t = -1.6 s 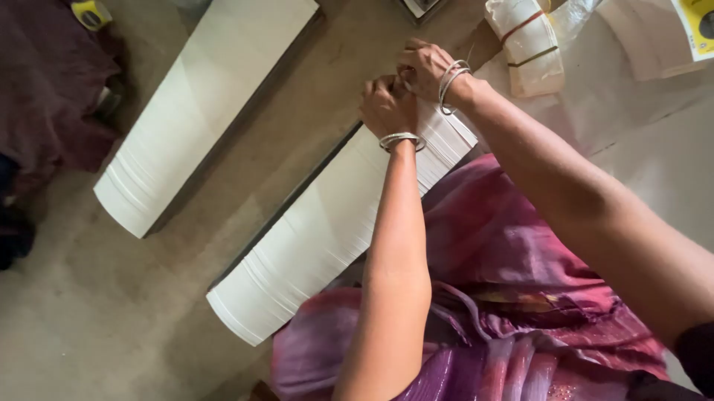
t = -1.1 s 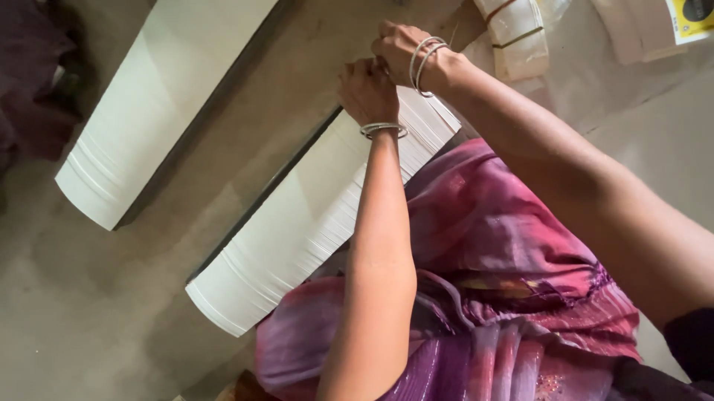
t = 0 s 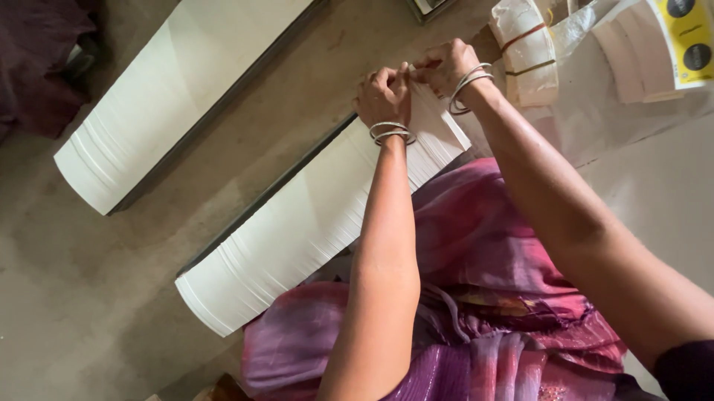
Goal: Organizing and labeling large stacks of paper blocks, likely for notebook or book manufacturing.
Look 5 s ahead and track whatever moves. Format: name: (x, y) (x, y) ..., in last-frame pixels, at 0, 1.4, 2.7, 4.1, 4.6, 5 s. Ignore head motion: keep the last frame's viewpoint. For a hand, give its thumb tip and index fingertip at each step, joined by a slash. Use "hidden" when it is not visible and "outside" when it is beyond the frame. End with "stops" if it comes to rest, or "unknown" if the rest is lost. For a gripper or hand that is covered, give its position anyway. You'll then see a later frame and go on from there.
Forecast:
long tray of stacked white paper blanks: (319, 207) (319, 207) (319, 207) (319, 207) (304, 182) (306, 175)
rubber-banded paper bundle: (525, 51) (525, 51) (535, 9) outside (353, 53) (367, 5)
left hand: (405, 66)/(397, 79) (405, 73)/(400, 74) (385, 69)/(363, 55) (254, 244)/(226, 253) (235, 299)/(244, 277) (241, 299)/(260, 285)
right hand: (413, 73)/(419, 67) (413, 73)/(415, 66) (491, 30)/outside (418, 54)/outside (358, 65)/(358, 27) (363, 55)/(344, 20)

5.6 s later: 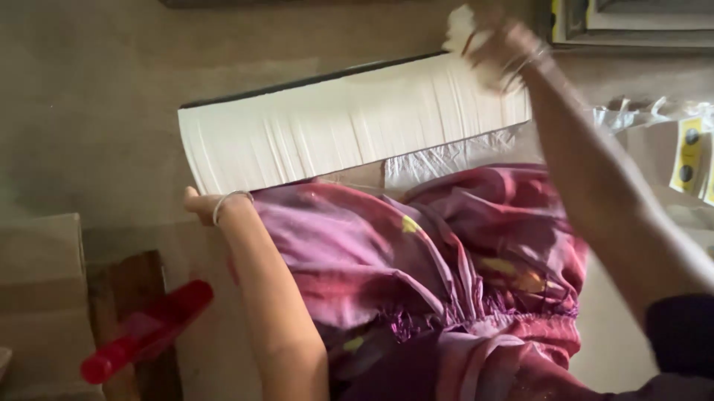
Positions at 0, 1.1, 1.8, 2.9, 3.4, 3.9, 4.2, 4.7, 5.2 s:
long tray of stacked white paper blanks: (355, 123) (339, 106) (357, 125) (394, 126) (380, 133) (354, 124) (342, 117) (341, 121) (388, 132)
rubber-banded paper bundle: (477, 47) (473, 92) (429, 77) (192, 143) (178, 85) (278, 32) stops
left hand: (185, 186)/(203, 185) (188, 165)/(208, 164) (184, 172)/(203, 173) (209, 210)/(228, 187) (209, 197)/(224, 180) (211, 209)/(235, 189) (206, 200)/(235, 182) (206, 198)/(228, 182) (219, 181)/(228, 185)
right hand: (477, 42)/(500, 6) (462, 106)/(496, 69) (387, 134)/(394, 100) (220, 172)/(181, 152) (205, 117)/(175, 80) (204, 99)/(203, 94) (197, 94)/(194, 87) (203, 98)/(198, 94) (237, 136)/(231, 101)

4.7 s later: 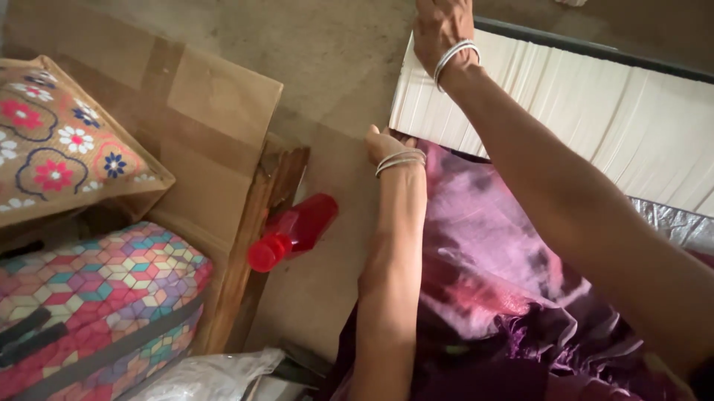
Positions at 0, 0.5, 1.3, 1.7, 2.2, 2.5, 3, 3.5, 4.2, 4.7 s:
long tray of stacked white paper blanks: (586, 115) (596, 134) (573, 110) (604, 140) (622, 155) (628, 150) (637, 145) (649, 160) stops
left hand: (370, 125)/(395, 115) (384, 109)/(387, 115) (423, 58)/(386, 66) outside outside outside outside outside outside outside
right hand: (427, 15)/(424, 6) (443, 78)/(458, 32) outside outside outside outside outside outside outside outside

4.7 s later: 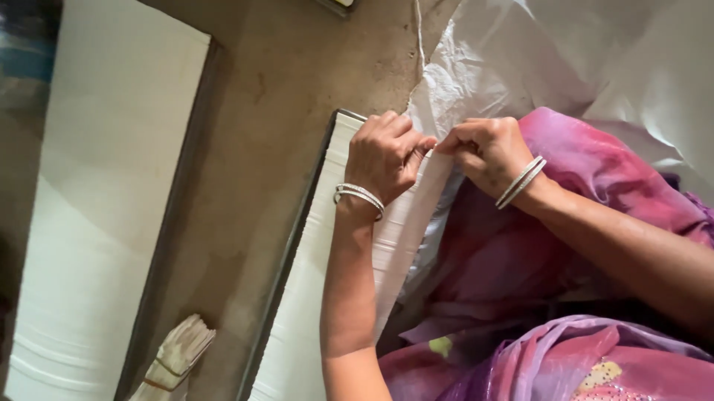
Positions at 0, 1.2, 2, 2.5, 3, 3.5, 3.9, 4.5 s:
thin bunch of yellow-printed paper blanks: hidden outside outside outside outside outside outside (467, 38)
left hand: (435, 142)/(418, 148) (420, 112)/(405, 123) (421, 107)/(407, 118) (425, 107)/(416, 114) (423, 107)/(414, 115) (423, 104)/(413, 113) (433, 105)/(410, 114) (443, 106)/(411, 107)
right hand: (460, 153)/(443, 143) outside outside outside (451, 20)/outside (436, 20)/(430, 6) (439, 1)/outside (432, 51)/(440, 22)

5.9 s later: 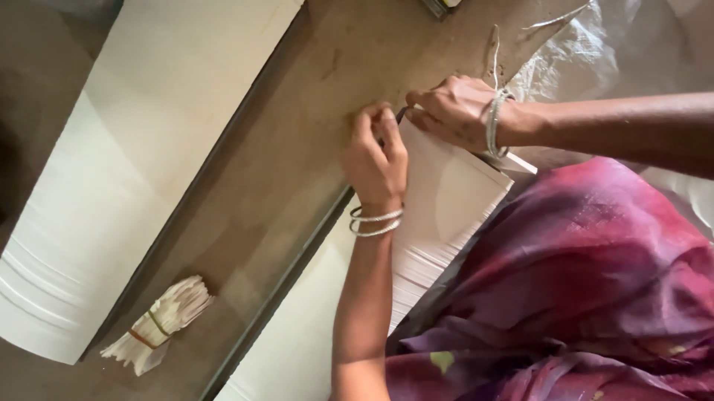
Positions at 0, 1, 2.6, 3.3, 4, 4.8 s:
thin bunch of yellow-printed paper blanks: (469, 136) (450, 131) (460, 145) (443, 127) (429, 128) (427, 134)
left hand: (399, 117)/(399, 115) (434, 104)/(414, 109) (431, 101)/(413, 106) (425, 94)/(400, 106) (395, 97)/(386, 104) (407, 105)/(392, 112)
right hand: (415, 116)/(422, 112) (467, 151)/(475, 145) unknown

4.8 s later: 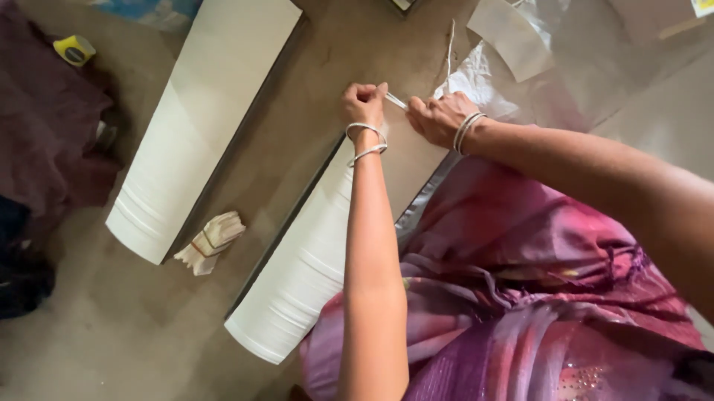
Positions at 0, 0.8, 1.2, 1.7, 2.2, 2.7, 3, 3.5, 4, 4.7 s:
rubber-banded paper bundle: (210, 242) (210, 242) (210, 242) (210, 242) (210, 242) (210, 242) (210, 242) (210, 242) (213, 270) outside
left hand: (387, 83)/(375, 90) (418, 149)/(421, 125) (407, 114)/(407, 104) (375, 65)/(359, 70) (368, 69)/(364, 77) (375, 65)/(367, 78) (373, 73)/(367, 80) (327, 102)/(327, 106) (216, 231)/(200, 283) (382, 215)/(320, 183)
right hand: (410, 115)/(425, 111) (439, 140)/(440, 136) (429, 134)/(443, 127) (425, 126)/(433, 120) (434, 136)/(441, 126) (431, 136)/(438, 126) (435, 139)/(440, 123) (435, 133)/(440, 124) (452, 132)/(453, 117) (396, 98)/(386, 77)

